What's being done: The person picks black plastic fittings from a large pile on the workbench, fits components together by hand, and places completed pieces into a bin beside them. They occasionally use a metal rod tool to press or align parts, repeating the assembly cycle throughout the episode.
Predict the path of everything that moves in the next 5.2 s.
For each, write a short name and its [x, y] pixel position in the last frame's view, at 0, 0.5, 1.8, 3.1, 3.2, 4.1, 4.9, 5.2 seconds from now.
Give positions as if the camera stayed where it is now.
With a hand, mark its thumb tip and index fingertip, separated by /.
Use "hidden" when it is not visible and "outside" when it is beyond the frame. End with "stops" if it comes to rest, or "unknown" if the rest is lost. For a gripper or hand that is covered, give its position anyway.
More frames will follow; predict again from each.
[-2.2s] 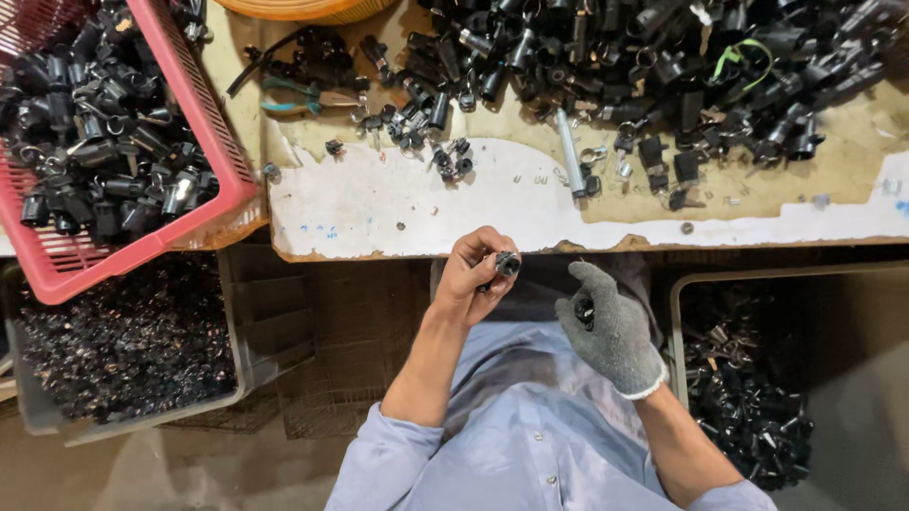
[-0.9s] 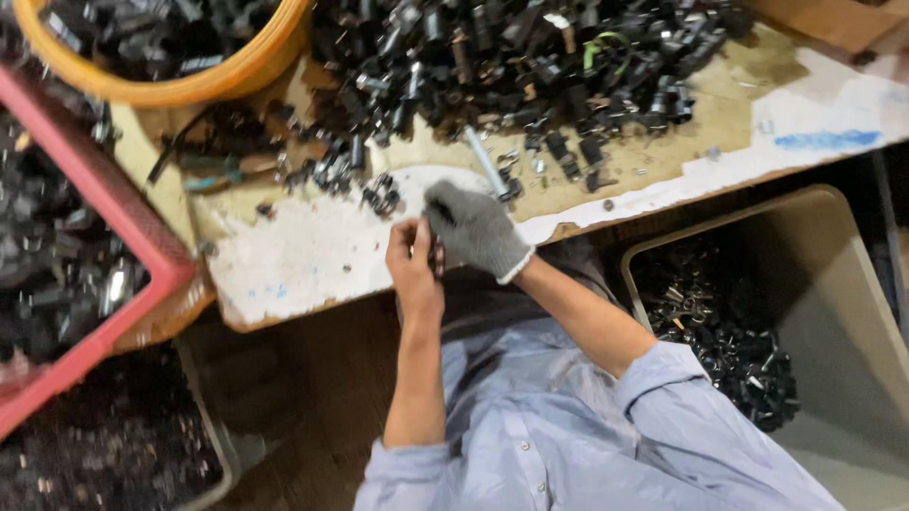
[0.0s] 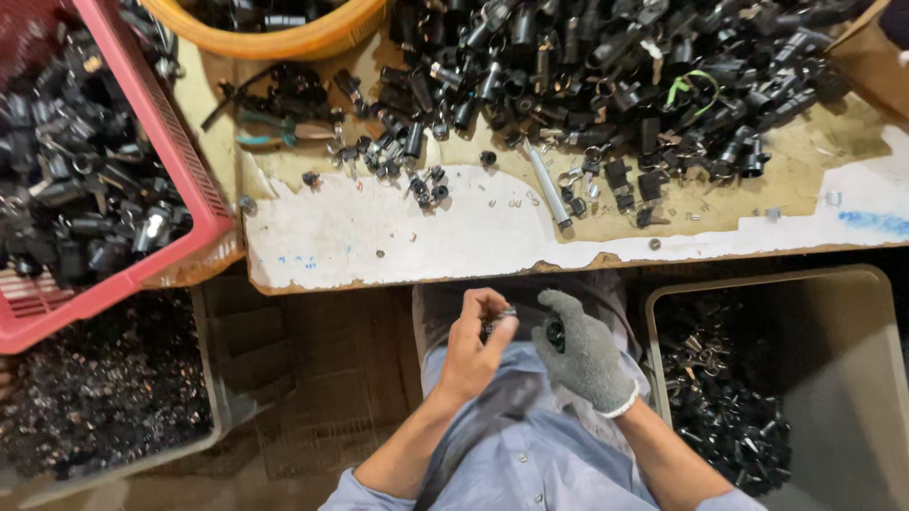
black cylindrical lock housing: [554, 334] [536, 341] [544, 334] [539, 235] [539, 228] [528, 325] hidden hidden
small black switch insert: [503, 315] hidden [520, 324] [470, 242] [466, 246] [515, 319] hidden hidden
left hand: [508, 320]/[501, 303] [540, 344]/[536, 331] [515, 314]/[520, 315] [459, 242]/[460, 243] [454, 243]/[455, 245] [526, 317]/[527, 303] [500, 186]/[478, 156] [509, 162]/[489, 152]
right hand: [540, 333]/[548, 294] [532, 345]/[524, 298] [525, 336]/[534, 319] [515, 244]/[530, 205] [513, 243]/[535, 186] [530, 333]/[521, 274] [635, 313]/[634, 304] [678, 299]/[684, 285]

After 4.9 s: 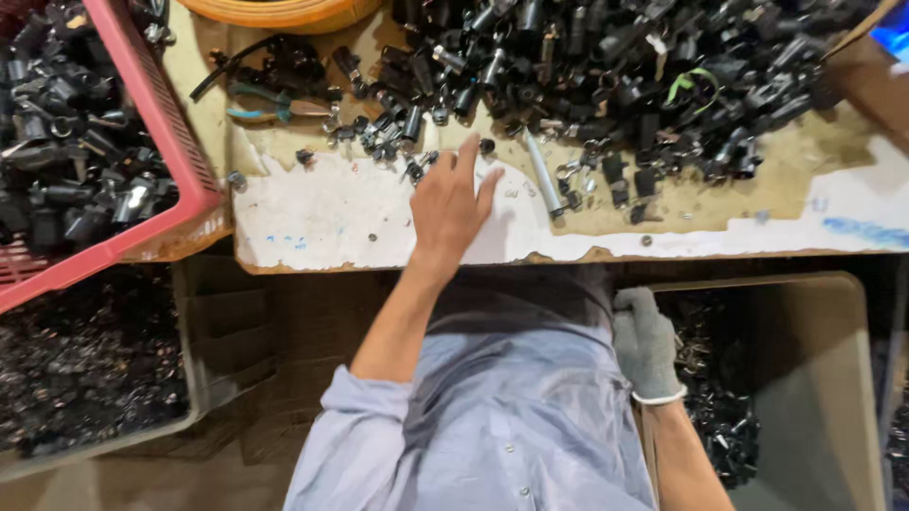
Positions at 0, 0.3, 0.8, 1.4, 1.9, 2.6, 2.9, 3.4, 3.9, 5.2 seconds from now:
small round black switch cap: [487, 146] [490, 149] [493, 218] [497, 307] [484, 292] [537, 315] hidden hidden hidden hidden
black cylindrical lock housing: hidden hidden hidden [640, 128] [541, 295] [543, 321] [535, 319] [647, 312] hidden hidden
black cylindrical lock housing: hidden hidden hidden hidden hidden hidden hidden hidden [581, 107] [526, 310]
left hand: [497, 175]/[476, 143] [506, 152]/[487, 140] [480, 307]/[489, 295] [488, 301]/[486, 301] [483, 298]/[480, 295] [543, 315]/[538, 305] [538, 308]/[536, 298] [514, 334]/[525, 336] [518, 318]/[511, 315] [521, 312]/[522, 300]
right hand: [622, 309]/[621, 300] [665, 296]/[672, 283] [624, 134]/[671, 111] [633, 113]/[658, 104] [528, 292]/[542, 276] [536, 321]/[535, 278] [537, 320]/[530, 267] [639, 309]/[641, 298] [585, 138]/[599, 93] [522, 318]/[517, 265]

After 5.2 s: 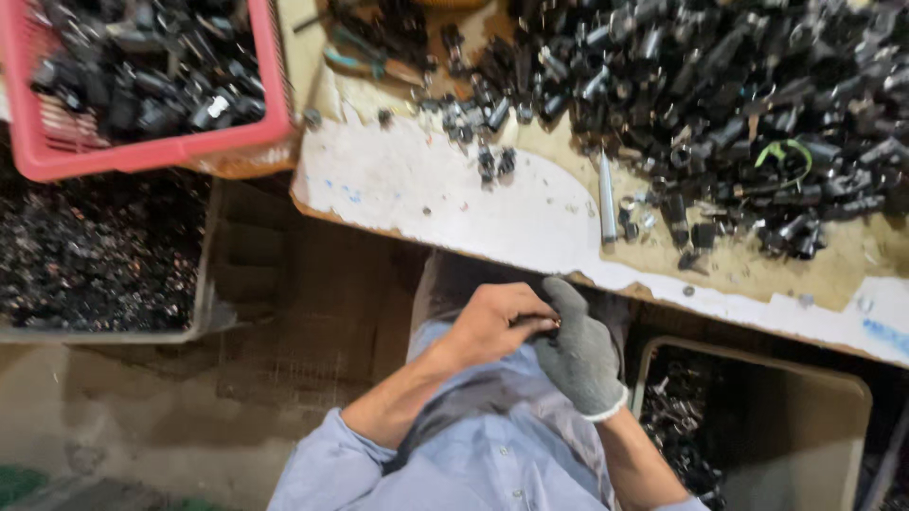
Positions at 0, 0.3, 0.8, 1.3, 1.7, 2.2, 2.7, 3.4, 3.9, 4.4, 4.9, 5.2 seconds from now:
bunch of small black switch caps: [496, 163] [496, 163] [495, 163] [464, 164] [501, 276] [486, 321] [471, 323] [525, 320] [510, 310] [508, 350] [526, 356] [526, 364]
black cylindrical lock housing: hidden hidden hidden hidden hidden [611, 115] [654, 155] [554, 325] [596, 342] [671, 374] hidden hidden
left hand: [548, 327]/[552, 315] [553, 316]/[555, 306] [523, 183]/[516, 142] [496, 147]/[490, 136] [526, 264]/[526, 254] [498, 300]/[498, 303] [481, 303]/[482, 305] [555, 330]/[558, 320] [517, 281]/[531, 278] [511, 323]/[523, 324] [535, 331]/[553, 334] [553, 354]/[542, 349]
right hand: [543, 332]/[556, 281] [551, 326]/[565, 281] [676, 352]/[690, 345] [674, 216]/[705, 190] [587, 83]/[645, 56] [587, 107]/[624, 106] [628, 144]/[644, 129] [543, 332]/[557, 298] [590, 338]/[589, 316] [666, 360]/[674, 358] [681, 366]/[696, 367] [749, 241]/[779, 224]

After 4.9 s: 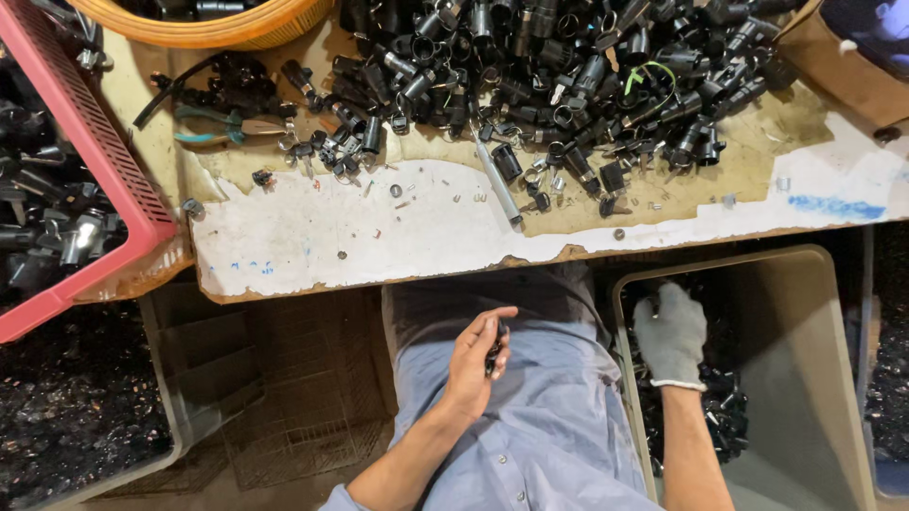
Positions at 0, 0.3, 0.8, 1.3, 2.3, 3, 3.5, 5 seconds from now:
bunch of small black switch caps: [494, 348] [494, 357] [454, 362] [475, 327] [476, 339] [472, 319] hidden hidden
black lock housing with keys: hidden hidden [701, 148] [504, 327] [501, 335] [520, 301] [512, 321] [495, 314]
left hand: [492, 322]/[512, 317] [515, 338]/[504, 337] [458, 338]/[458, 336] [505, 325]/[502, 314] [503, 329]/[500, 318] [495, 309]/[493, 294] [512, 350]/[515, 344] [488, 333]/[486, 329]
right hand: [644, 297]/[657, 292] [647, 165]/[664, 141] [664, 135]/[695, 127] [498, 327]/[502, 299] [499, 326]/[495, 305] [510, 302]/[516, 275] [520, 335]/[506, 315] [487, 328]/[481, 309]

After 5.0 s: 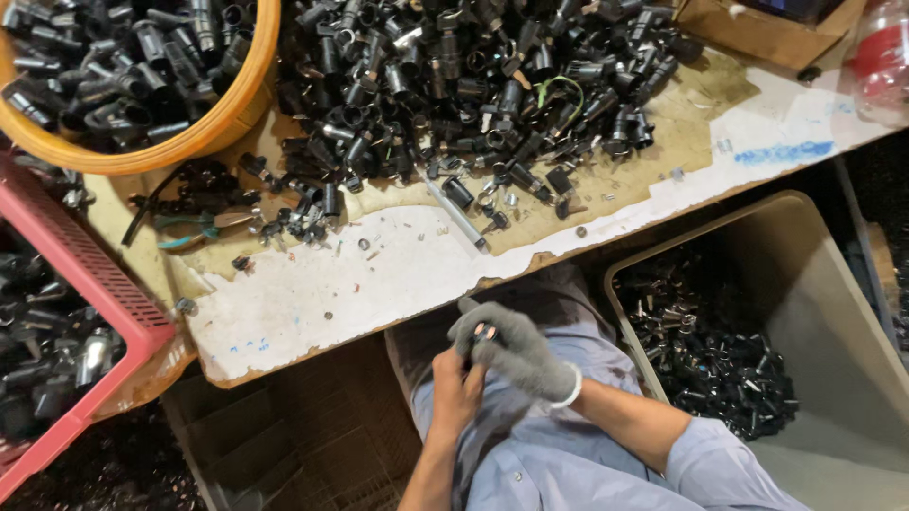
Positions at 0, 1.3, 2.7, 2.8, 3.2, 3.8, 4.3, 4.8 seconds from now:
black lock housing with keys: [483, 335] [513, 318] [643, 199] [649, 190] [645, 200] [599, 185] [596, 185] [515, 318]
left hand: [486, 354]/[484, 351] [510, 347]/[503, 326] [497, 344]/[491, 338] [497, 349]/[491, 343] [509, 349]/[503, 343] [522, 360]/[514, 352] [505, 359]/[502, 346] [437, 311]/[445, 311]
right hand: [469, 352]/[463, 335] [521, 325]/[496, 311] [635, 183]/[647, 178] [634, 198]/[647, 193] [633, 192]/[647, 182] [598, 173]/[592, 159] [578, 188]/[584, 162] [492, 332]/[496, 301]

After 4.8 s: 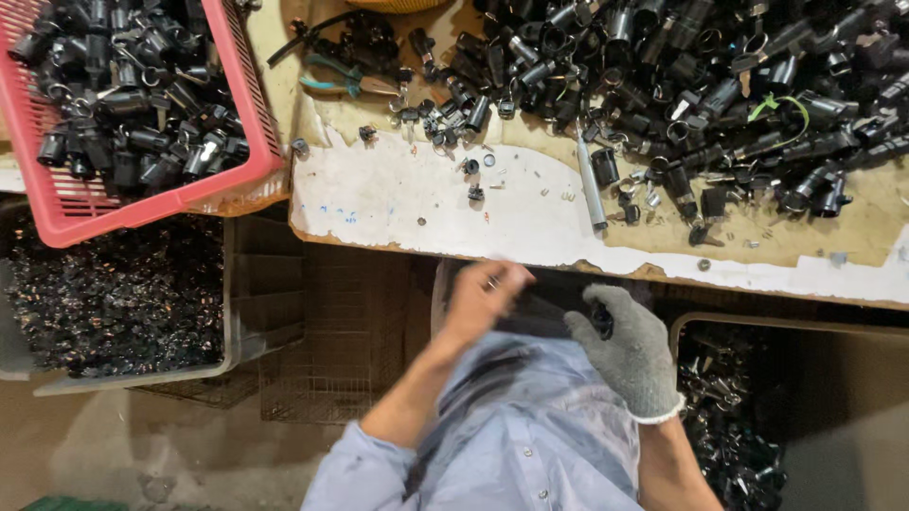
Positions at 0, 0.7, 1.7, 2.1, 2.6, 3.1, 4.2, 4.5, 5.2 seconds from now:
black lock housing with keys: [601, 318] [625, 327] [622, 320] [627, 328] [595, 334] [574, 343] [596, 338] [615, 337] [580, 324]
left hand: [521, 273]/[525, 276] [582, 355]/[586, 335] [584, 328]/[597, 308] [584, 342]/[590, 321] [545, 311]/[551, 310] [563, 322]/[567, 317] [576, 343]/[558, 347] [581, 348]/[559, 353] [555, 321]/[553, 345]
right hand: [570, 319]/[590, 293] [599, 310]/[601, 306] [588, 334]/[608, 292] [591, 344]/[606, 325] [586, 332]/[588, 316] [572, 323]/[573, 341] [625, 304]/[618, 307] [643, 298]/[637, 301] [608, 316]/[603, 301]

